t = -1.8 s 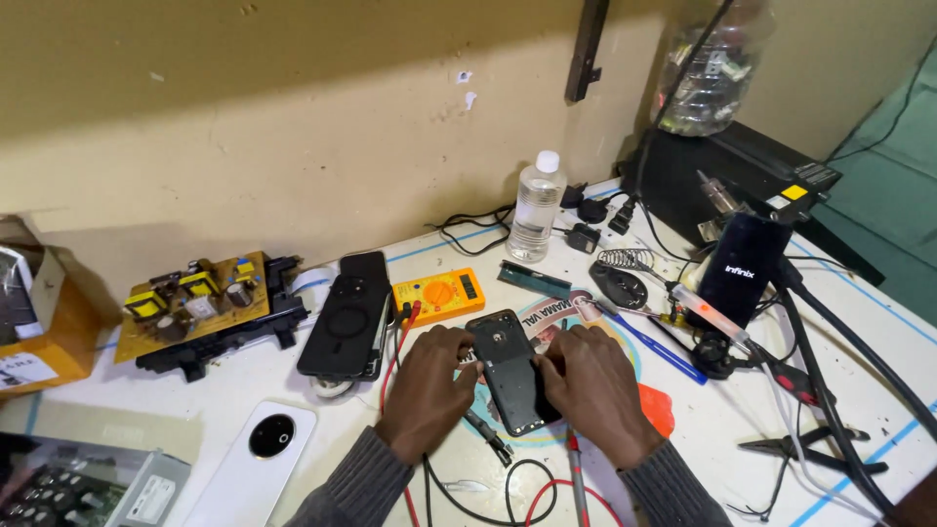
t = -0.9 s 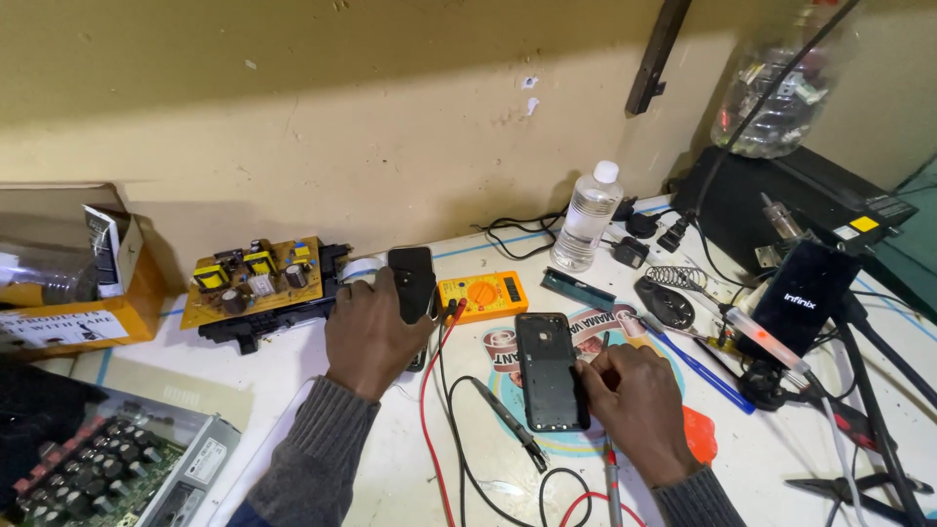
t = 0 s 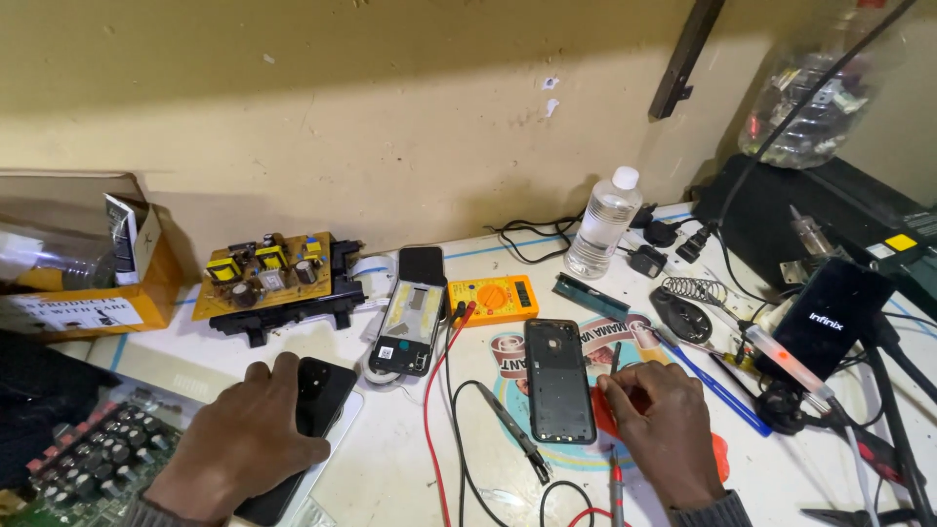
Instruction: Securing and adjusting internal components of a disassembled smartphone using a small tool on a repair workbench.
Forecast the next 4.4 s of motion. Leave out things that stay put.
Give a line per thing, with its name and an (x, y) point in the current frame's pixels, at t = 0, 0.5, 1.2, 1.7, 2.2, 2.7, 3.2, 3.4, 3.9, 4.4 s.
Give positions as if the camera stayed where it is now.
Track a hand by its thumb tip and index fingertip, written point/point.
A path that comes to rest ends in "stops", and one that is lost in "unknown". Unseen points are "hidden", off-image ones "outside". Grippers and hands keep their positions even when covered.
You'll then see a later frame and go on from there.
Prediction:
opened smartphone body: (408, 328) (432, 324) (416, 287) (576, 378) (573, 399) (532, 364) (504, 358) (505, 347) (508, 351) (532, 359)
small green screwdriver: hidden hidden hidden hidden hidden (669, 458) (685, 335) (652, 337) (629, 354) (651, 348)
left hand: (320, 447)/(292, 392) (419, 302)/(396, 289) (391, 258)/(384, 257) (579, 302)/(589, 306) (606, 355)/(604, 352) (536, 316)/(532, 309) (508, 321)/(518, 322) (506, 312)/(534, 303) (525, 333)/(544, 315) (562, 345)/(571, 327)
right hand: (605, 385)/(613, 390) (619, 387)/(626, 393) (615, 393)/(608, 384) (603, 319)/(603, 302) (615, 332)/(610, 317) (688, 495)/(697, 472) (663, 333)/(679, 311) (649, 327)/(651, 330) (633, 340)/(640, 346) (656, 338)/(664, 348)

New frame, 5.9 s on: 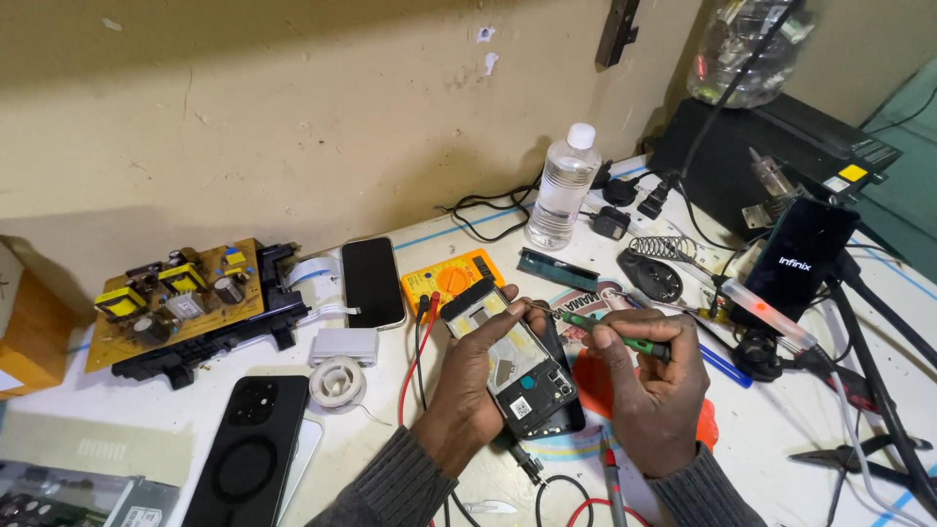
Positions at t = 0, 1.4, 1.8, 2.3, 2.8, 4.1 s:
opened smartphone body: (508, 359) (502, 353) (515, 360) (511, 375) stops
small green screwdriver: (612, 335) (611, 341) (626, 342) (650, 345) (642, 347) (600, 301)
left hand: (524, 304)/(511, 290) (523, 301)/(514, 284) (528, 299)/(526, 273) (544, 306)/(537, 307) (542, 321)/(553, 290) (540, 306)/(544, 323)
right hand: (606, 333)/(623, 327) (598, 344)/(616, 341) (611, 339)/(635, 340) (637, 336)/(663, 346) (628, 339)/(653, 347) (614, 304)/(652, 333)

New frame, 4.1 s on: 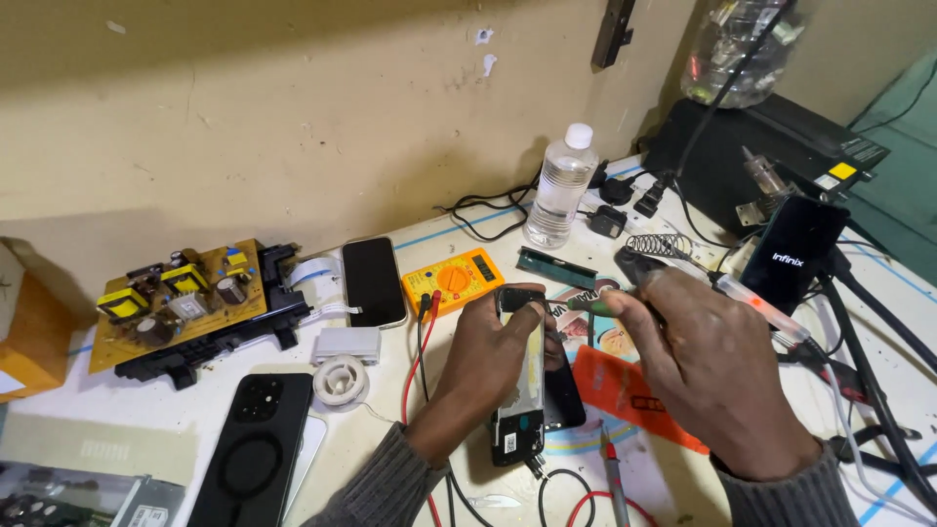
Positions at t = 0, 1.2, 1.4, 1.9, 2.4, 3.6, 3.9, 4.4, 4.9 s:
opened smartphone body: (520, 376) (485, 370) (485, 370) (473, 359) (493, 369) (497, 365) (498, 363) (503, 371) (508, 375)
small green screwdriver: (602, 299) (582, 301) (581, 307) (603, 335) (617, 319) (600, 323) (598, 323) (603, 329) (601, 329)
left hand: (542, 304)/(547, 321) (509, 306)/(509, 321) (510, 305)/(511, 322) (501, 320)/(506, 298) (522, 323)/(525, 304) (519, 304)/(513, 290) (519, 298)/(513, 286) (531, 350)/(540, 305) (536, 354)/(547, 305)
right hand: (615, 301)/(653, 329) (584, 310)/(570, 293) (578, 315)/(565, 300) (594, 337)/(585, 323) (609, 320)/(603, 308) (592, 325)/(590, 314) (592, 325)/(587, 314) (599, 327)/(598, 317) (595, 328)/(596, 316)

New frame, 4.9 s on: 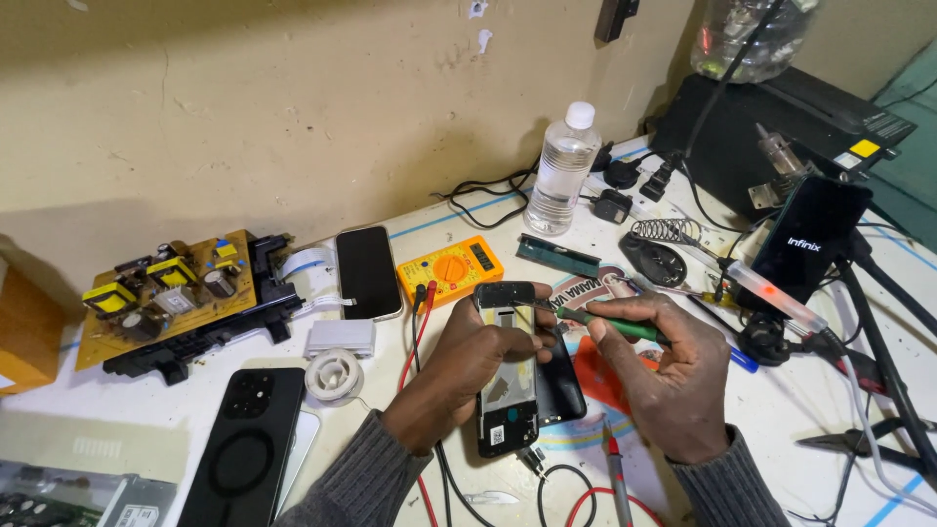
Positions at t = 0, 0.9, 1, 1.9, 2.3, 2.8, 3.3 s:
opened smartphone body: (507, 369) (482, 355) (479, 353) (479, 363) (484, 357) (515, 297) (574, 377)
small green screwdriver: (603, 322) (572, 290) (585, 293) (581, 308) (627, 288) (618, 286) (640, 276)
left hand: (535, 347)/(548, 296) (520, 327)/(519, 273) (518, 324)/(517, 280) (525, 331)/(515, 298) (525, 281)/(535, 303) (461, 237)/(484, 214) (558, 395)/(582, 373)
right hand: (597, 321)/(598, 308) (594, 279)/(634, 324) (584, 304)/(581, 273) (581, 308)/(566, 288) (625, 291)/(609, 263) (589, 318)/(605, 272) (631, 284)/(622, 267)

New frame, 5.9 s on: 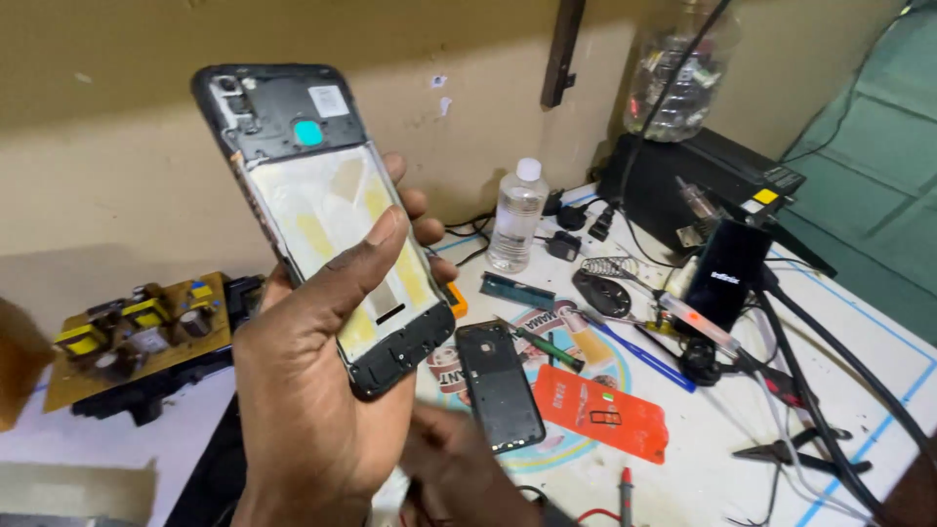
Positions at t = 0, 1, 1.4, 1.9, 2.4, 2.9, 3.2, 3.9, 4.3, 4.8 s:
opened smartphone body: (322, 227) (418, 285) (451, 307) (482, 319) (471, 311) (497, 325) (499, 314) (502, 313) (497, 317) (488, 325)
white phone battery: hidden (491, 331) (504, 314) (482, 331) (471, 320) (498, 332) (502, 324) (505, 323) (498, 328) (491, 335)
left hand: (392, 227)/(394, 167) (474, 305)/(461, 266) (406, 263)/(488, 272) (439, 273)/(508, 294) (492, 303)/(500, 275) (523, 321)/(523, 294) (488, 292)/(470, 251) (479, 284)/(487, 269) (477, 284)/(474, 261) (473, 296)/(472, 270)
right hand: (375, 427)/(369, 438) (513, 338)/(496, 320) (519, 337)/(520, 311) (494, 350)/(514, 334) (493, 357)/(510, 322) (495, 364)/(537, 329) (509, 344)/(535, 311) (508, 345)/(538, 312) (496, 352)/(535, 319) (491, 359)/(528, 325)

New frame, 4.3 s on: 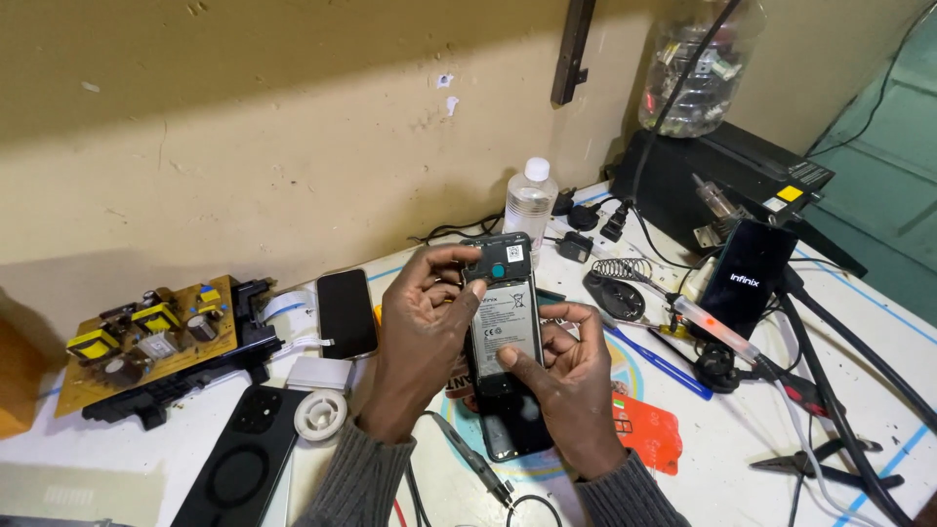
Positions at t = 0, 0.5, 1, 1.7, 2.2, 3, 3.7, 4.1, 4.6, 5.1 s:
opened smartphone body: (502, 315) (494, 323) (494, 323) (436, 277) (427, 295) (432, 327) (452, 336) stops
small green screwdriver: hidden hidden hidden (550, 349) (587, 327) (583, 343) (576, 337) stops
white phone battery: (504, 326) (497, 334) (495, 332) (438, 286) (428, 303) (434, 332) (454, 342) stops
left hand: (482, 282)/(478, 258) (478, 293)/(478, 267) (475, 287)/(472, 264) (434, 263)/(440, 250) (422, 275)/(438, 264) (468, 334)/(466, 293) (493, 338)/(490, 313) (493, 333)/(484, 306) stops
right hand: (502, 351)/(542, 318) (496, 358)/(535, 324) (496, 355)/(530, 320) (569, 349)/(567, 338) (575, 331)/(562, 317) (567, 344)/(567, 346) (575, 334)/(570, 336) (574, 332)/(572, 330) (569, 337)/(568, 330) (565, 337)/(564, 331)

